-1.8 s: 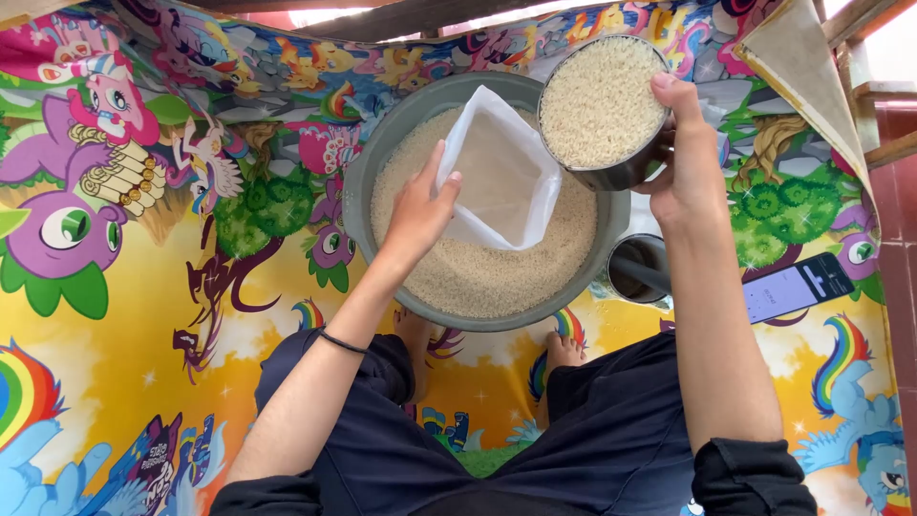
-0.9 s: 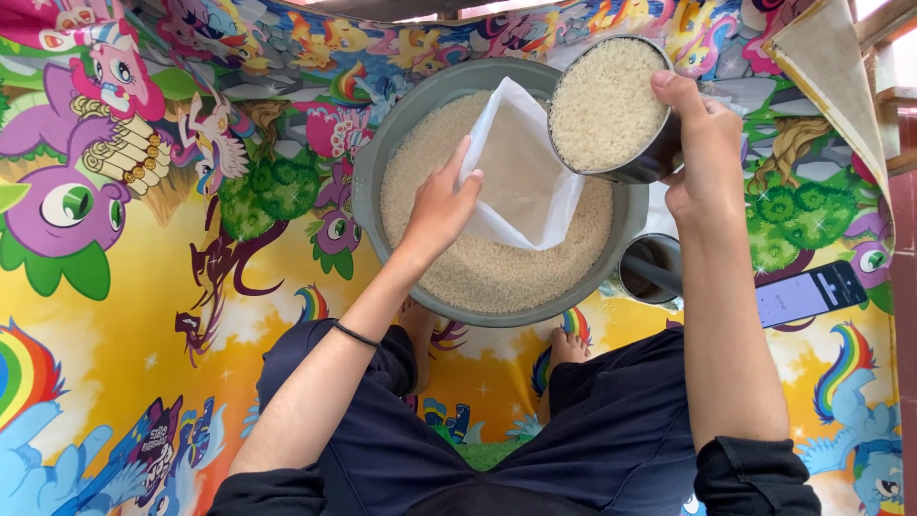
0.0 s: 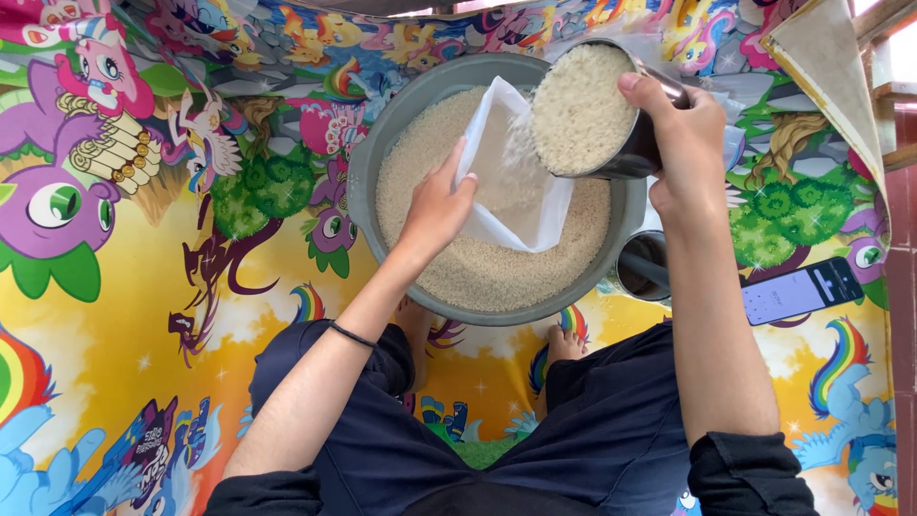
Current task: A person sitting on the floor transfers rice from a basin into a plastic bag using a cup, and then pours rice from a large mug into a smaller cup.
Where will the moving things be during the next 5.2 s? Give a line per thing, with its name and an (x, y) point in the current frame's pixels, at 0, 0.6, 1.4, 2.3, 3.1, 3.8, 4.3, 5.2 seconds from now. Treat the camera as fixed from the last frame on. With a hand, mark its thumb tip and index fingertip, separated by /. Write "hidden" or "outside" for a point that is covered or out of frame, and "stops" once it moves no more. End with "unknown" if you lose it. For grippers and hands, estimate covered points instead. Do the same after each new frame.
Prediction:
large dark metal measuring cup: (609, 110) (601, 112) (593, 114) (583, 122) (588, 120) (588, 120) (589, 119) (595, 118)
translucent plastic bag: (512, 166) (505, 170) (502, 170) (495, 182) stops
left hand: (468, 182)/(462, 138) (456, 184)/(442, 150) (453, 185)/(441, 152) (442, 204)/(432, 165) (442, 199)/(432, 172) stops
right hand: (634, 84)/(644, 84) (620, 89)/(636, 83) (610, 94)/(630, 84) (588, 108)/(625, 85) (587, 106)/(641, 81) (581, 105)/(643, 79) (580, 106)/(646, 76) (577, 106)/(655, 74)

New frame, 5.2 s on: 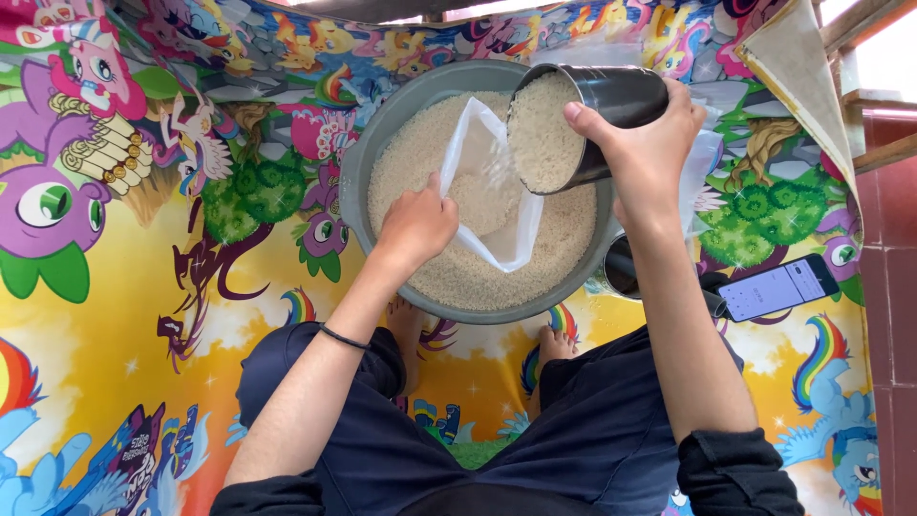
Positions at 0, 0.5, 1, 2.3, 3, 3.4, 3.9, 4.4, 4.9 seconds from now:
left hand: (442, 204)/(432, 178) (439, 202)/(422, 181) (435, 197)/(424, 189) (434, 202)/(428, 222) stops
right hand: (571, 111)/(646, 81) (558, 113)/(643, 79) (551, 111)/(643, 74) (542, 117)/(641, 75) stops

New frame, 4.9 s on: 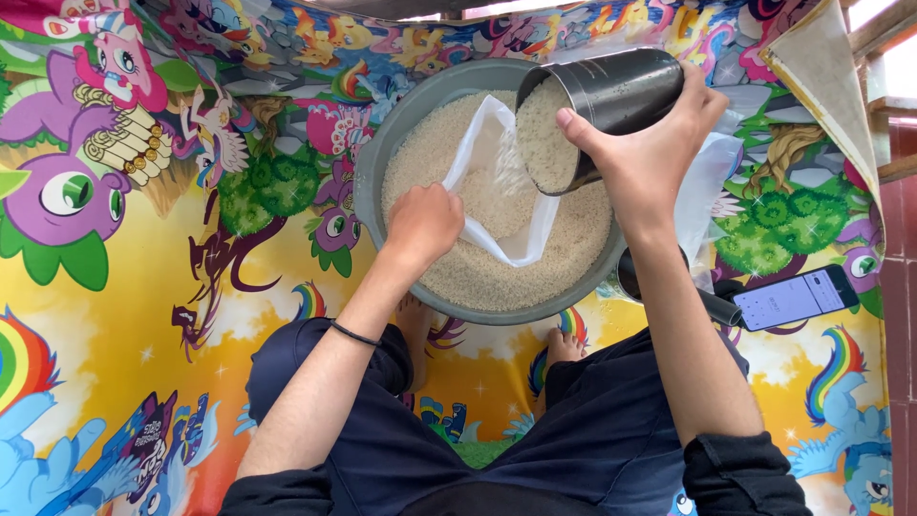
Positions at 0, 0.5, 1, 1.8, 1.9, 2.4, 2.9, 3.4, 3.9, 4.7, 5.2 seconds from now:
right hand: (558, 114)/(669, 65) (555, 115)/(671, 61) (552, 116)/(672, 60) (550, 117)/(671, 59) (549, 116)/(670, 59) (544, 120)/(666, 58) (544, 117)/(669, 54) (543, 119)/(671, 56) (542, 118)/(675, 53) (540, 120)/(682, 46) (538, 122)/(686, 45)

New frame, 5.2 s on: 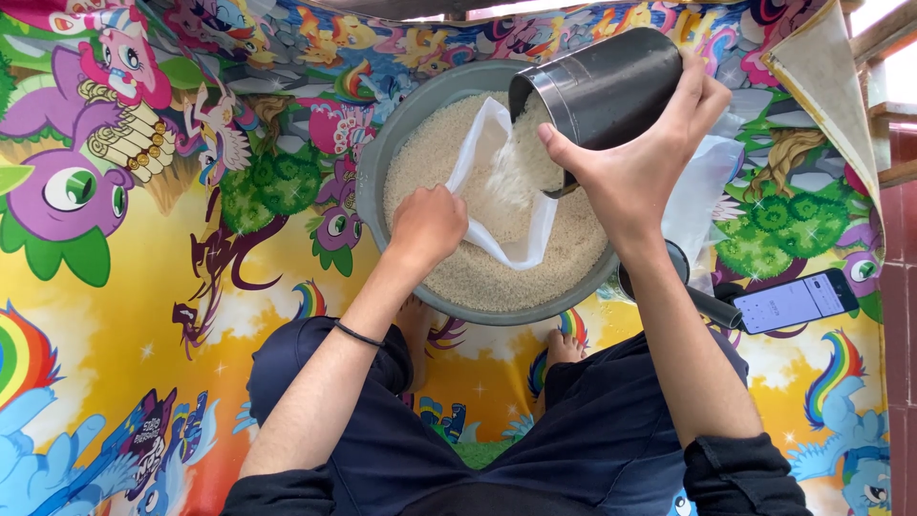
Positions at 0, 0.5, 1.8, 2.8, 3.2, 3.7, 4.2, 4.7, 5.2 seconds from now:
right hand: (538, 123)/(686, 46) (534, 122)/(680, 45) (529, 124)/(675, 41) (529, 125)/(679, 41) (524, 124)/(673, 43) stops

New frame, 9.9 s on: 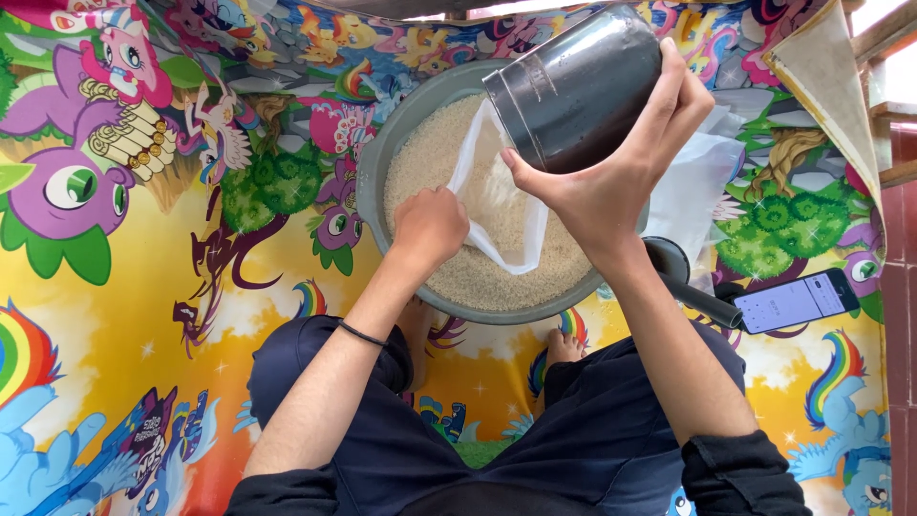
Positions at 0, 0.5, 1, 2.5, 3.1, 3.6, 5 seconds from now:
large dark metal measuring cup: (573, 92) (567, 90) (569, 89) (576, 87) (544, 93) (538, 94) (569, 101)
right hand: (507, 134)/(665, 47) (497, 135)/(652, 50) (501, 132)/(655, 48) (501, 131)/(669, 43) (481, 145)/(632, 52) (480, 155)/(625, 55) (560, 118)/(654, 58)

